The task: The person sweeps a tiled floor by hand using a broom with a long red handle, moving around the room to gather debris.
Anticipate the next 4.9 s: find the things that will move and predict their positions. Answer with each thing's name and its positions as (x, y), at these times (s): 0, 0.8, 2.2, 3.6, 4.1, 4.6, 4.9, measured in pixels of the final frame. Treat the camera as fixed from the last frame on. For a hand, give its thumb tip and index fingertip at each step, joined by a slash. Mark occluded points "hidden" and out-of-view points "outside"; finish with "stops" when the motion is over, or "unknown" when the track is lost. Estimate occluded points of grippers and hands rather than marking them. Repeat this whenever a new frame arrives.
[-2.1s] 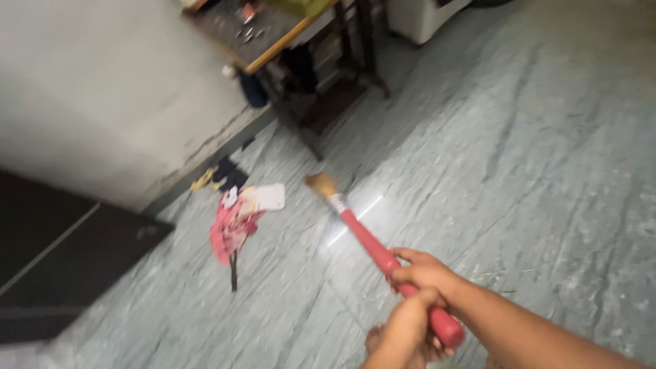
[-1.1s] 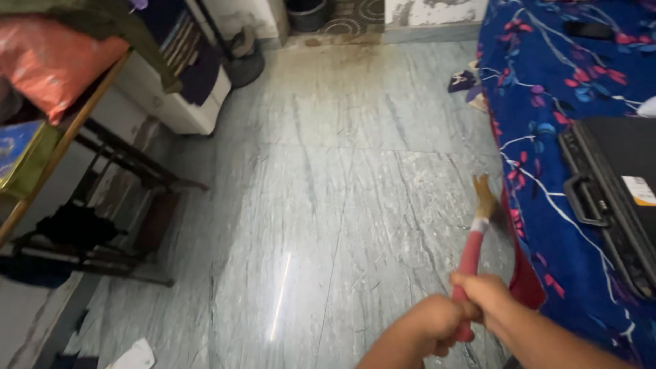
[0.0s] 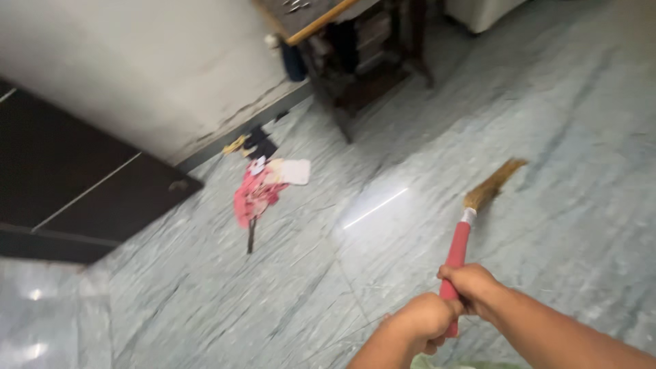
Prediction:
broom with red handle: (461, 236) (316, 146) (316, 117) (301, 154) (325, 167) (379, 181) (444, 176)
left hand: (460, 309)/(456, 329) (356, 190)/(362, 206) (355, 123)/(364, 135) (374, 173)/(382, 183) (417, 199)/(425, 200) (485, 225)/(486, 226) (549, 242)/(550, 244)
right hand: (440, 273)/(444, 284) (328, 176)/(332, 181) (337, 138)/(338, 141) (342, 177)/(336, 165) (369, 198)/(363, 175) (426, 216)/(414, 192) (486, 219)/(472, 198)

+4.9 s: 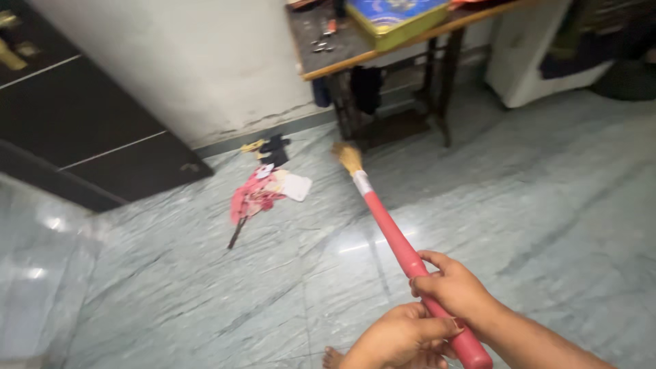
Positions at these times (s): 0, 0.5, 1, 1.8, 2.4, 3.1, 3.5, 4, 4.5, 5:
broom with red handle: (388, 227) (507, 291) (443, 297) (308, 298) outside outside outside (317, 267) (268, 287) (278, 359)
left hand: (455, 324)/(462, 327) outside outside (383, 362)/outside outside outside outside (349, 263)/(358, 259) (313, 277)/(326, 272) (324, 319)/(330, 330)
right hand: (413, 280)/(416, 257) (511, 335)/(500, 334) (449, 343)/(447, 349) (342, 320)/(345, 336) outside outside outside (352, 264)/(355, 275) (326, 298)/(312, 290) (317, 338)/(323, 335)

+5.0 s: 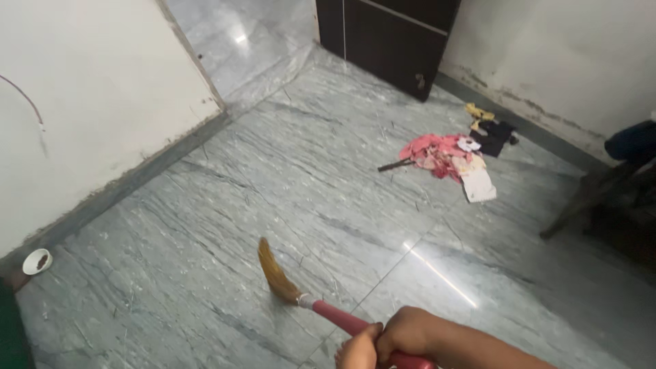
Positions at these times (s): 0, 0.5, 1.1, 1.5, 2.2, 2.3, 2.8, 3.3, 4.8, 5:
broom with red handle: (330, 313) (343, 303) (412, 224) (483, 174) (477, 155) (457, 163) (416, 251) (473, 212) (425, 239) (409, 254)
dark fabric strip: (395, 165) (395, 165) (395, 165) (407, 164) (423, 177) stops
left hand: (382, 327)/(373, 334) (396, 316)/(400, 321) (451, 247)/(456, 259) (499, 216)/(503, 215) (486, 203)/(496, 217) (476, 213)/(487, 229) (445, 278)/(453, 292) (496, 257)/(505, 269) (459, 278)/(468, 284) (441, 292)/(450, 304)
right hand: (387, 356)/(389, 355) (400, 323)/(390, 326) (452, 252)/(441, 264) (500, 222)/(489, 223) (484, 217)/(476, 213) (480, 226)/(470, 221) (456, 281)/(458, 292) (505, 258)/(493, 257) (475, 285)/(457, 280) (444, 296)/(430, 293)

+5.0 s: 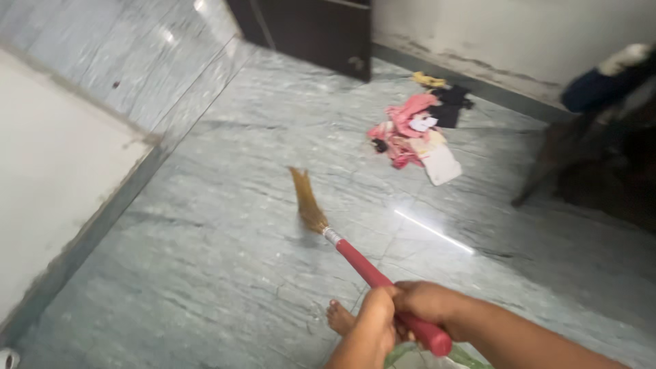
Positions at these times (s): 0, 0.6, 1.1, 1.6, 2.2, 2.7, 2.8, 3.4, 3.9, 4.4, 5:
broom with red handle: (355, 258) (279, 225) (227, 182) (219, 136) (198, 108) (142, 108) (147, 110) (176, 83) (150, 65) (90, 81) (119, 127)
left hand: (397, 286)/(409, 295) (293, 249)/(306, 249) (252, 216)/(260, 216) (242, 157)/(254, 160) (228, 142)/(244, 141) (175, 121)/(191, 123) (179, 124)/(193, 128) (209, 90)/(223, 94) (184, 81)/(200, 84) (127, 109)/(141, 113) (130, 145)/(146, 150)
right hand: (390, 304)/(380, 299) (315, 255)/(315, 266) (260, 211)/(262, 218) (253, 155)/(254, 167) (229, 144)/(242, 138) (175, 121)/(189, 118) (175, 125)/(189, 120) (204, 94)/(219, 94) (182, 88)/(195, 83) (125, 111)/(139, 108) (139, 149)/(144, 160)

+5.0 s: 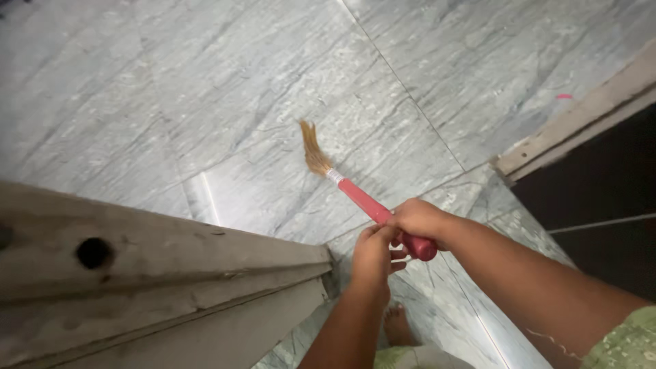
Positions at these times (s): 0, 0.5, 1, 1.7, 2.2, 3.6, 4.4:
broom with red handle: (355, 194) (353, 137) (361, 63) (558, 158) outside (494, 150) (470, 102)
left hand: (394, 228)/(397, 226) (386, 165)/(387, 164) (403, 99)/(408, 107) (559, 225)/(564, 223) (609, 281)/(621, 269) (492, 227)/(481, 234) (425, 139)/(427, 154)
right hand: (385, 224)/(390, 236) (393, 167)/(391, 180) (407, 96)/(406, 108) (567, 223)/(563, 226) (626, 278)/(633, 272) (495, 260)/(495, 229) (463, 145)/(460, 151)

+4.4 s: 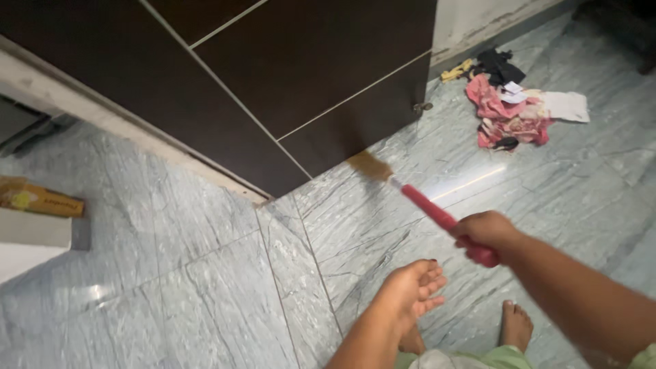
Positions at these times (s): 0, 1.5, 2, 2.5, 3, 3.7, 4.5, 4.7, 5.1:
broom with red handle: (419, 199) (515, 305) (569, 249) (466, 244) (553, 194) (614, 196) (641, 281) (654, 324) outside
left hand: (429, 265)/(439, 268) (537, 336)/(542, 351) (596, 292)/(590, 303) (488, 264)/(491, 273) (487, 278)/(482, 281) (622, 254)/(620, 260) outside outside outside
right hand: (451, 233)/(452, 236) outside outside/(651, 342) (526, 285)/(508, 285) (627, 249)/(602, 244) outside outside outside outside

